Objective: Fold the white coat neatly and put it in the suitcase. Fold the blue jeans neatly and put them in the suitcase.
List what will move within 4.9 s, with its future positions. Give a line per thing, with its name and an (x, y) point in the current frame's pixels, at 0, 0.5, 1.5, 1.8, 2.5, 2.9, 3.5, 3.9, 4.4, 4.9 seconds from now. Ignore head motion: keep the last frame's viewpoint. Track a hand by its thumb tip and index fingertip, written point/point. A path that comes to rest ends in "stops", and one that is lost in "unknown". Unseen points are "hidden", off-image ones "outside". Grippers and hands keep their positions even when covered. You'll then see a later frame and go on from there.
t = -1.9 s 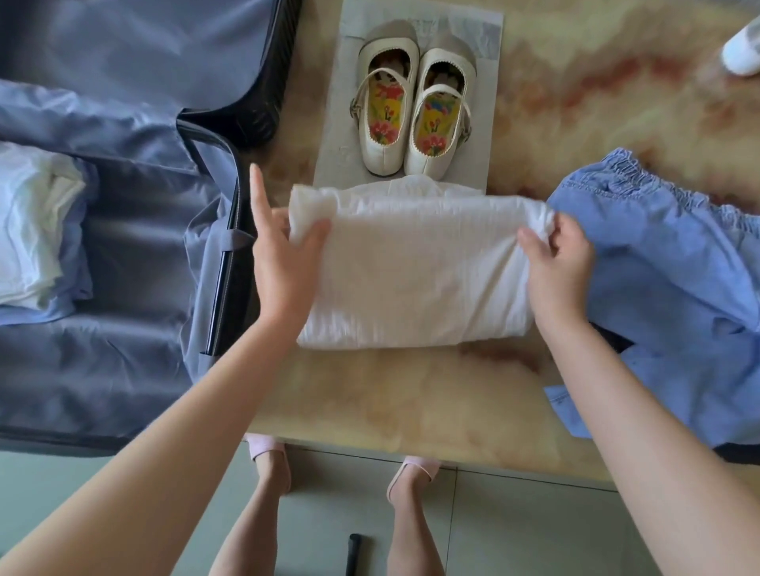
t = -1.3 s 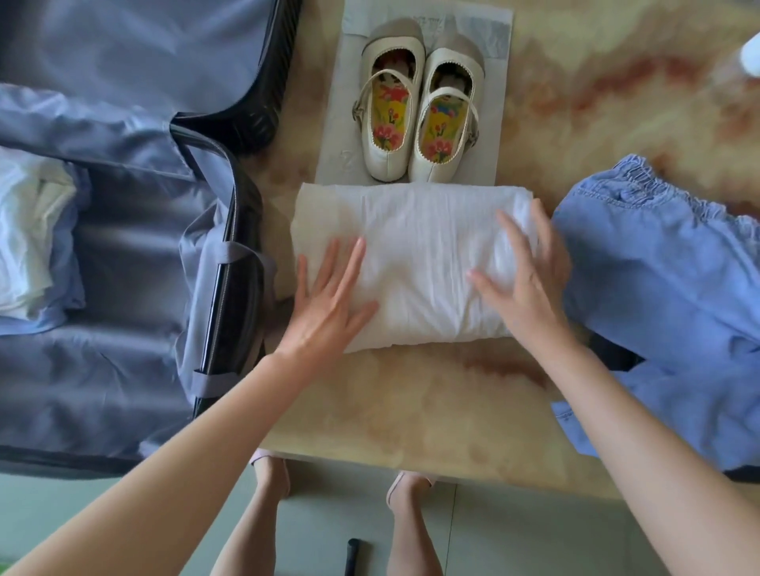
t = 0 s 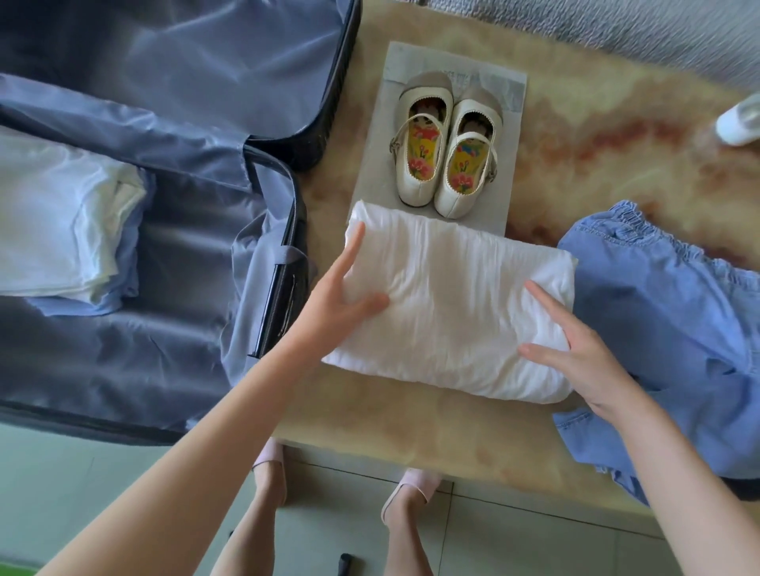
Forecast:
white coat: (451, 303) (317, 230) (204, 249) (190, 245) (89, 236) stops
blue jeans: (677, 338) (677, 338) (677, 338) (677, 338) (677, 338) (677, 338) (681, 360) (737, 368) (665, 375) (606, 383)
left hand: (388, 295)/(360, 217) (57, 194)/outside (8, 197)/outside outside (314, 211)/(328, 183) (524, 289)/(519, 274) (576, 304)/(572, 304) (639, 271)/(615, 286) (601, 312)/(568, 266) (552, 326)/(533, 305)
right hand: (517, 345)/(523, 280) (268, 270)/(279, 171) (59, 264)/(91, 180) (31, 251)/(83, 164) (412, 281)/(447, 246) (678, 342)/(714, 317) (718, 336)/(729, 332) (661, 361)/(651, 360) (629, 432)/(630, 433) (617, 310)/(651, 267)

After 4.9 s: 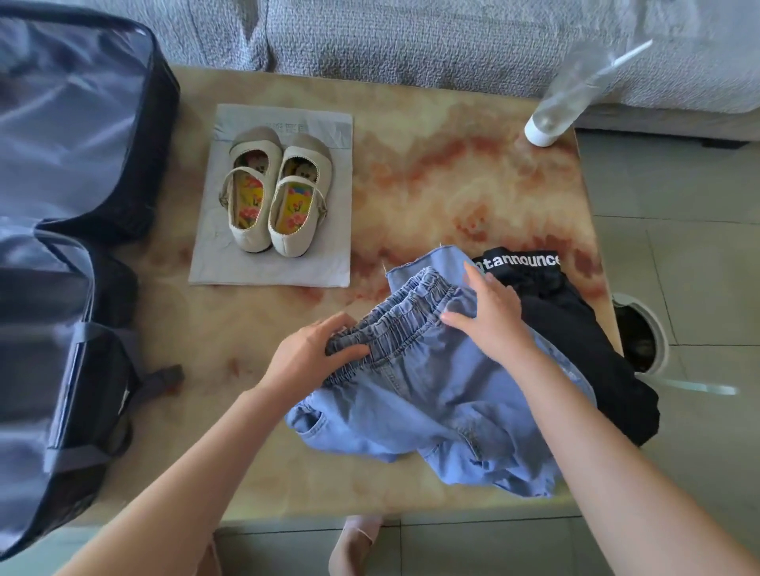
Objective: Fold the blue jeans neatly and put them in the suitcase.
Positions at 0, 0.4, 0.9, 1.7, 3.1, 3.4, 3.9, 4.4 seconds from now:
blue jeans: (439, 386) (357, 371) (108, 367) (198, 352) (251, 295) (224, 308) (226, 321) (229, 330)
left hand: (369, 344)/(356, 327) (264, 360)/(245, 352) outside (160, 397)/(174, 363) (251, 206)/(250, 204) (290, 279)/(288, 257) (242, 383)/(265, 380) (244, 393)/(252, 394)
right hand: (439, 315)/(465, 268) (328, 263)/(339, 243) outside/(10, 212) (295, 376)/(317, 320) (501, 215)/(502, 215) (442, 269)/(446, 248) (378, 353)/(395, 314) (281, 418)/(271, 377)

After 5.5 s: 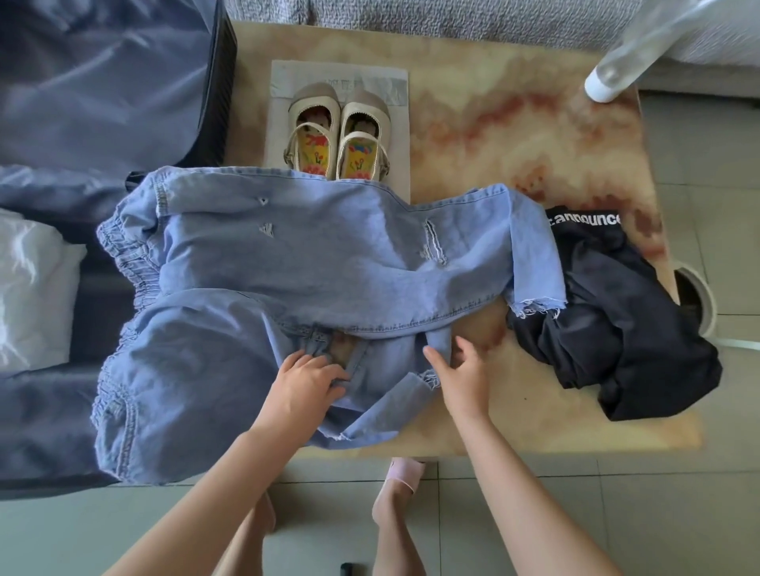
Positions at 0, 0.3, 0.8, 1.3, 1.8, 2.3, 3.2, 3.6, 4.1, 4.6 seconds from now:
blue jeans: (315, 297) (317, 298) (312, 309) (318, 313) (322, 318) (333, 306) (350, 317) (377, 320) (407, 329) (379, 321)
left hand: (340, 393)/(339, 395) (362, 378)/(359, 385) (405, 398)/(398, 369) (439, 373)/(450, 349) (491, 329)/(498, 283) (493, 244)/(497, 228) (516, 377)/(504, 363) (533, 376)/(550, 382) (642, 348)/(646, 332) (582, 356)/(595, 336)
right hand: (429, 347)/(441, 345) (469, 394)/(474, 412) (449, 374)/(452, 378) (497, 417)/(500, 415) (487, 371)/(496, 367) (536, 414)/(539, 424) (560, 415)/(551, 416) (581, 416)/(568, 420) (695, 407)/(689, 413) (617, 437)/(635, 438)

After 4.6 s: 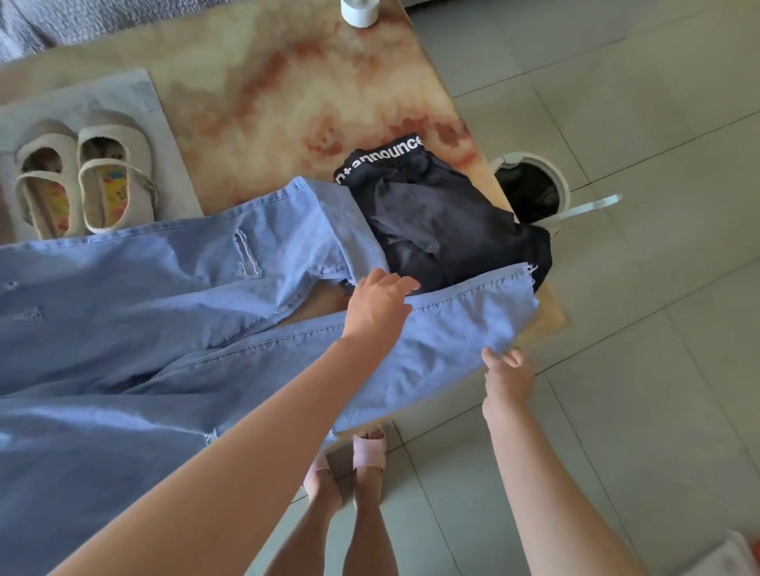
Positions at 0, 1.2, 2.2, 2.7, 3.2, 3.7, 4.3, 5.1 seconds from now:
blue jeans: (178, 356) (207, 342) (195, 350) (155, 339) (149, 322) (185, 308) (194, 311) (187, 320)
left hand: (408, 295)/(415, 270) (423, 252)/(443, 246) (324, 210)/(335, 187) (336, 215)/(322, 196) (331, 198)/(331, 173) (355, 193)/(350, 162) (349, 215)/(325, 181) (330, 234)/(308, 206)
right hand: (483, 351)/(501, 344) (501, 312)/(471, 297) (439, 301)/(458, 281) (333, 271)/(363, 259) (444, 157)/(438, 172) (435, 208)/(463, 205) (474, 168)/(480, 162) (419, 199)/(410, 183)

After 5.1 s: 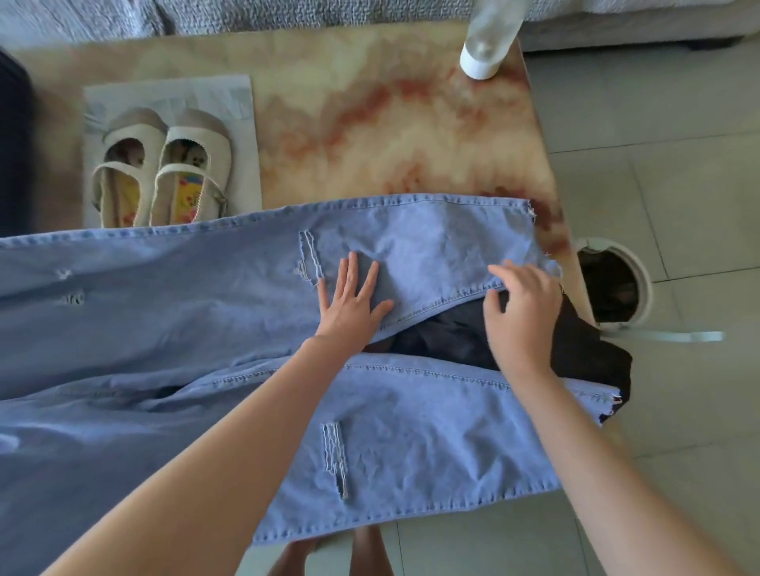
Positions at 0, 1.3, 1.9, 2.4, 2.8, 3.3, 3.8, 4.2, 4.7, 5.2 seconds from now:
blue jeans: (220, 368) (206, 384) (206, 384) (213, 381) (203, 368) (221, 313) (235, 305) (239, 303) (243, 304) (235, 305)
left hand: (389, 297)/(373, 259) (171, 508)/(179, 474) (121, 572)/(149, 555) (68, 560)/(88, 547) outside/(21, 483) (2, 303)/(8, 305) (55, 240)/(56, 248) (73, 233)/(65, 234) (81, 235)/(67, 234) (124, 255)/(123, 236)
right hand: (498, 291)/(493, 271) (285, 506)/(273, 432) (359, 538)/(327, 509) (361, 513)/(352, 493) (415, 406)/(411, 393) (377, 239)/(412, 239) (361, 208)/(393, 210) (359, 199)/(386, 202) (364, 194)/(383, 196) (354, 227)/(363, 197)

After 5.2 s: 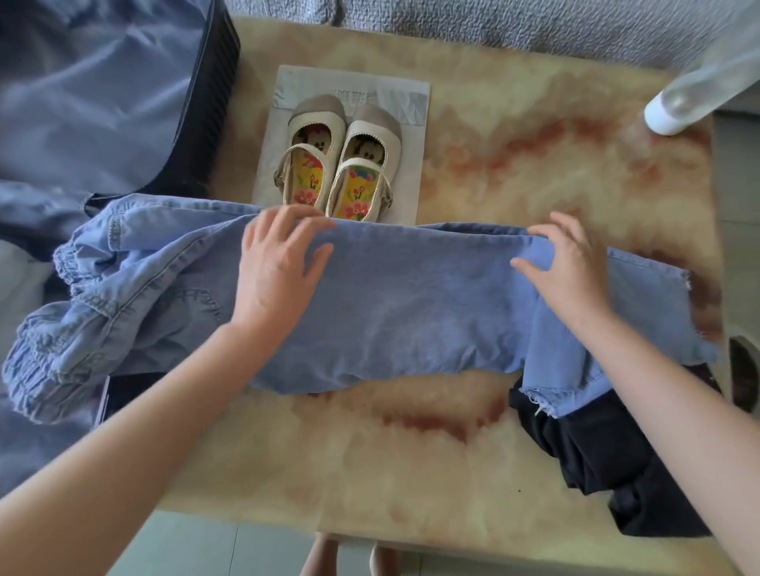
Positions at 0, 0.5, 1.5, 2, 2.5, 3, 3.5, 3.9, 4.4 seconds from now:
blue jeans: (362, 299) (338, 305) (345, 303) (375, 297) (385, 278) (384, 280) (378, 282) (404, 306) (376, 303)
left hand: (325, 241)/(325, 223) (446, 342)/(443, 295) (453, 298)/(455, 257) (496, 256)/(502, 229) (515, 210)/(505, 205) (528, 230)/(517, 225) (526, 237)/(528, 213) (536, 310)/(530, 277) (497, 296)/(493, 256)
right hand: (515, 259)/(532, 232) (589, 329)/(600, 335) (728, 267)/(753, 243) (703, 275)/(701, 317) (734, 285)/(729, 305) (698, 291)/(697, 319) (671, 284)/(674, 289) (677, 289)/(685, 312) (658, 290)/(662, 271)

